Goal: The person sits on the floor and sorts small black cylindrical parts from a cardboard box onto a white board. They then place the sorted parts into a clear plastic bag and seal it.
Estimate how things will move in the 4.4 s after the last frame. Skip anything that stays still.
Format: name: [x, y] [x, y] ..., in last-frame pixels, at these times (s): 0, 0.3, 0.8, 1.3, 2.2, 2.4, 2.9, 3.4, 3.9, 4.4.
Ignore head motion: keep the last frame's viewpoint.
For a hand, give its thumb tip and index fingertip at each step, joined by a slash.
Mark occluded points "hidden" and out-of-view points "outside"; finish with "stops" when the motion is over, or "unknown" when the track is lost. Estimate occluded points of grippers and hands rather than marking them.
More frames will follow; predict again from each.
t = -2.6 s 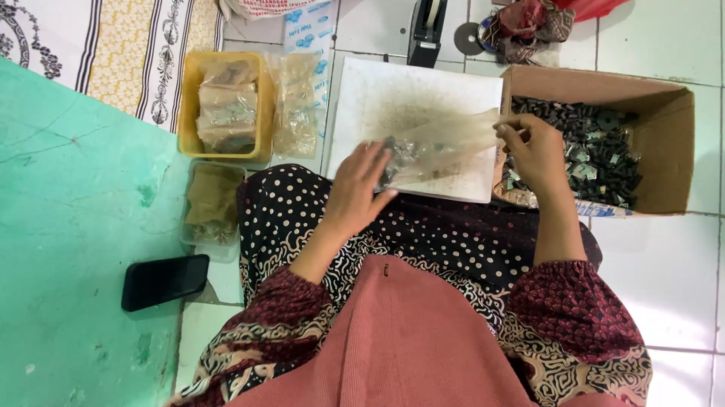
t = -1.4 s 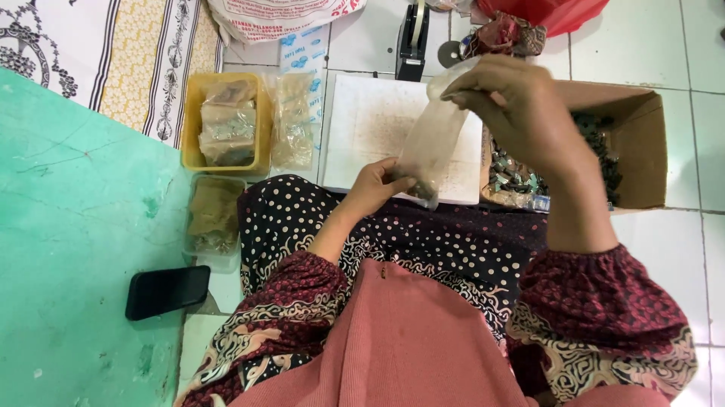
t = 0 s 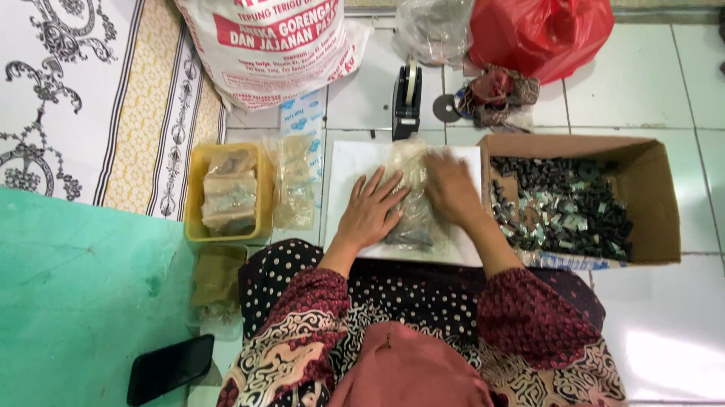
clear plastic bag of small black parts: [410, 198] [409, 194] [406, 187] [408, 187] [409, 187] [406, 188] [410, 191] [411, 201] [413, 212] [408, 223]
left hand: [401, 213]/[408, 189] [401, 212]/[407, 189] [399, 207]/[405, 184] [400, 208]/[407, 180] [399, 206]/[402, 179] [395, 197]/[393, 168] [402, 154]/[396, 156] [397, 176]/[399, 170] [401, 210]/[410, 192] [406, 228]/[413, 196]
right hand: [422, 185]/[423, 157] [401, 142]/[410, 125] [399, 115]/[399, 106] [415, 155]/[432, 126] [419, 163]/[429, 165] [417, 170]/[424, 167] [424, 169]/[434, 158] [428, 178]/[436, 173] [440, 188]/[418, 176] [410, 230]/[412, 192]

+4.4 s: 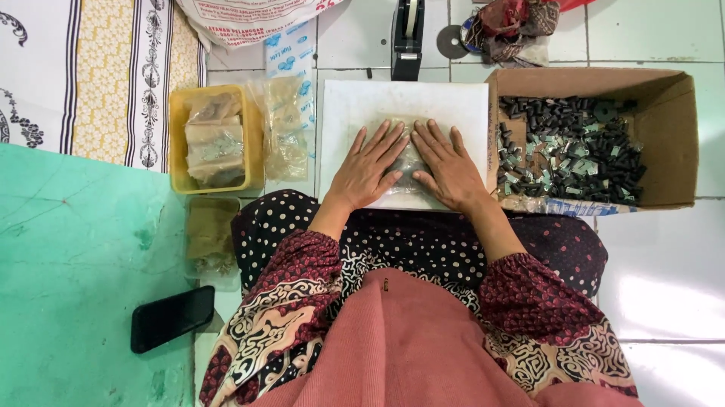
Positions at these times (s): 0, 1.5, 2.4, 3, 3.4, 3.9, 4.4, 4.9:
left hand: [404, 173]/[412, 138] [406, 180]/[416, 159] [403, 174]/[403, 155] [395, 161]/[400, 147] [395, 171]/[404, 161] [399, 188]/[408, 176] [398, 183]/[408, 171] [395, 184]/[405, 171]
right hand: [408, 174]/[410, 134] [420, 138]/[426, 111] [424, 143]/[427, 141] [424, 156]/[423, 150] [419, 189]/[415, 167] [439, 99]/[442, 86] [410, 48]/[415, 51] [413, 53]/[431, 57]

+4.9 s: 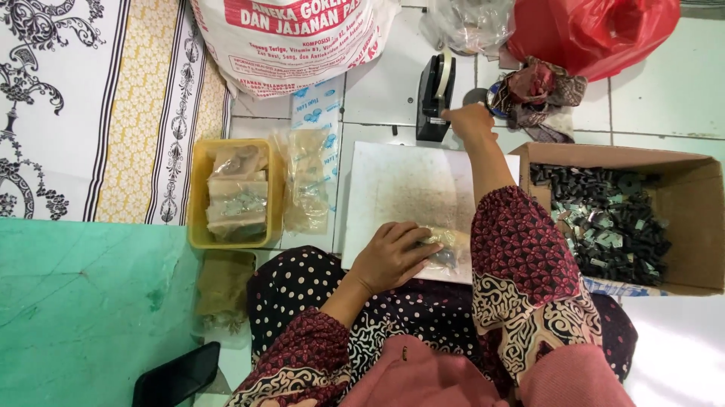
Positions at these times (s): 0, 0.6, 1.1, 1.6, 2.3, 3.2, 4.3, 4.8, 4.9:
clear plastic bag of small black parts: [442, 249] [439, 245] [443, 251] [441, 253] [441, 253] [443, 259] [450, 276] [444, 283] [447, 286]
left hand: [429, 261]/[440, 246] [427, 260]/[439, 245] [433, 262]/[437, 246] [434, 261]/[436, 240] [435, 263]/[438, 242] [443, 278]/[455, 238] [440, 284]/[446, 270] [444, 295]/[437, 285] [449, 300]/[440, 286]
right hand: [443, 115]/[460, 118] [450, 132]/[459, 133] [465, 179]/[467, 179] [450, 246]/[455, 246] [450, 240]/[461, 235] [427, 272]/[453, 225] [453, 284]/[458, 270] [454, 312]/[463, 281] [455, 311]/[466, 291]

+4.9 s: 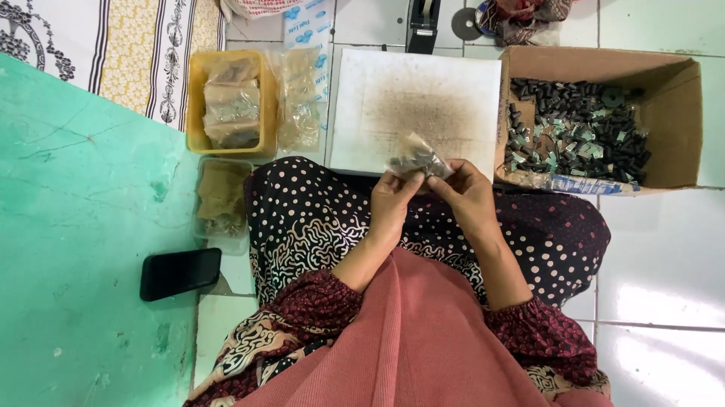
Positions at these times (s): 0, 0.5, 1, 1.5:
clear plastic bag of small black parts: [419, 162] [426, 172] [360, 158] [208, 93]
left hand: [421, 175]/[414, 166] [411, 168]/[411, 160] [347, 170]/[331, 146] [205, 101]/[176, 92]
right hand: [425, 181]/[436, 166] [436, 173]/[439, 169] [378, 155]/[376, 145] [232, 95]/[248, 61]

